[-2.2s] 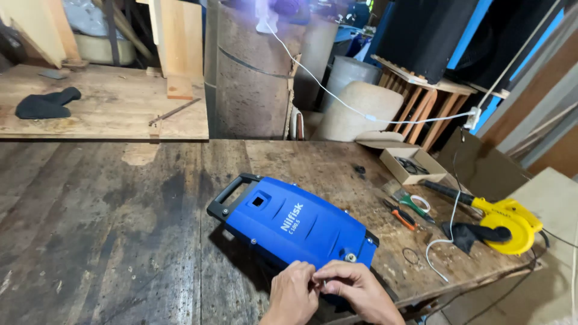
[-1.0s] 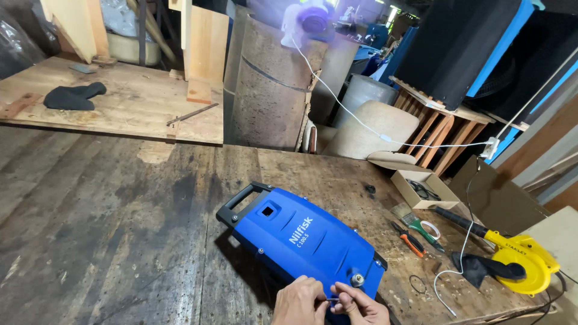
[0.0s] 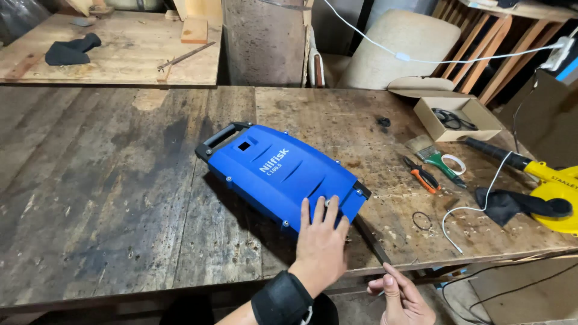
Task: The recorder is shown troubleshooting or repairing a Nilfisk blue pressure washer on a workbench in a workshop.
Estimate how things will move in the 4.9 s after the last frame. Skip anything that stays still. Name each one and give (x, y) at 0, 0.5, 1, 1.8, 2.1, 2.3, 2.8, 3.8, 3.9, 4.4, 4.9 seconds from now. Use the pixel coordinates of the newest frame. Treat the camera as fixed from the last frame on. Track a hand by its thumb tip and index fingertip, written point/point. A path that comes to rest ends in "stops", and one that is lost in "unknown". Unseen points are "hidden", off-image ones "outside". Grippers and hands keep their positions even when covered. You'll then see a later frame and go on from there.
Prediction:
blue Nilfisk pressure washer: (280, 177) (286, 184) (284, 188) (290, 189) stops
small metal hex key: (379, 293) (372, 301) (332, 285) (252, 254) (251, 253) (250, 251) (250, 251) (254, 250) (253, 250) hidden hidden
left hand: (349, 256)/(344, 222) (276, 265)/(295, 234) (262, 275)/(276, 246) (257, 277)/(255, 251) (255, 276)/(254, 252) (254, 275)/(252, 253) (255, 272)/(250, 251) (252, 274)/(254, 249) (252, 274)/(254, 249) (253, 272)/(256, 248) (253, 257)/(256, 250)
right hand: (388, 276)/(388, 266) (379, 279)/(377, 270) (337, 278)/(329, 258) (260, 256)/(256, 249) (259, 255)/(257, 249) (257, 255)/(256, 248) (258, 255)/(255, 247) (263, 254)/(258, 244) (262, 252)/(257, 243) (262, 257)/(252, 243) (266, 264)/(253, 248)

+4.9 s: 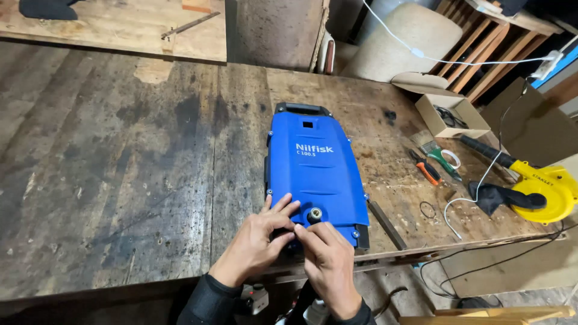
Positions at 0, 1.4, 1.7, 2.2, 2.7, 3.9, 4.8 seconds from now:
small metal hex key: hidden (307, 226) (310, 225) (315, 228) (317, 229) (312, 243) (311, 241)
right hand: (307, 244)/(298, 228) (324, 220)/(330, 207) (327, 219)/(329, 213) (332, 233)/(333, 229) (334, 229)/(335, 225) (322, 260)/(326, 258) (325, 255)/(326, 253)

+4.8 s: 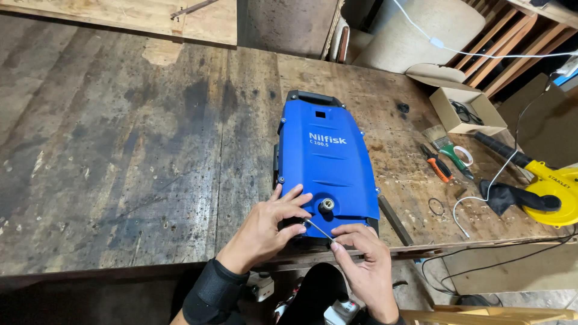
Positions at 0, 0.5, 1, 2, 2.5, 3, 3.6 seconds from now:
small metal hex key: (321, 230) (320, 229) (318, 226) (315, 224) (314, 218) (323, 224) (322, 226)
right hand: (335, 245)/(336, 243) (337, 240)/(339, 237) (330, 233)/(339, 237) (326, 231)/(338, 235) (323, 212)/(345, 212) (339, 225)/(343, 224) (336, 231)/(341, 234)

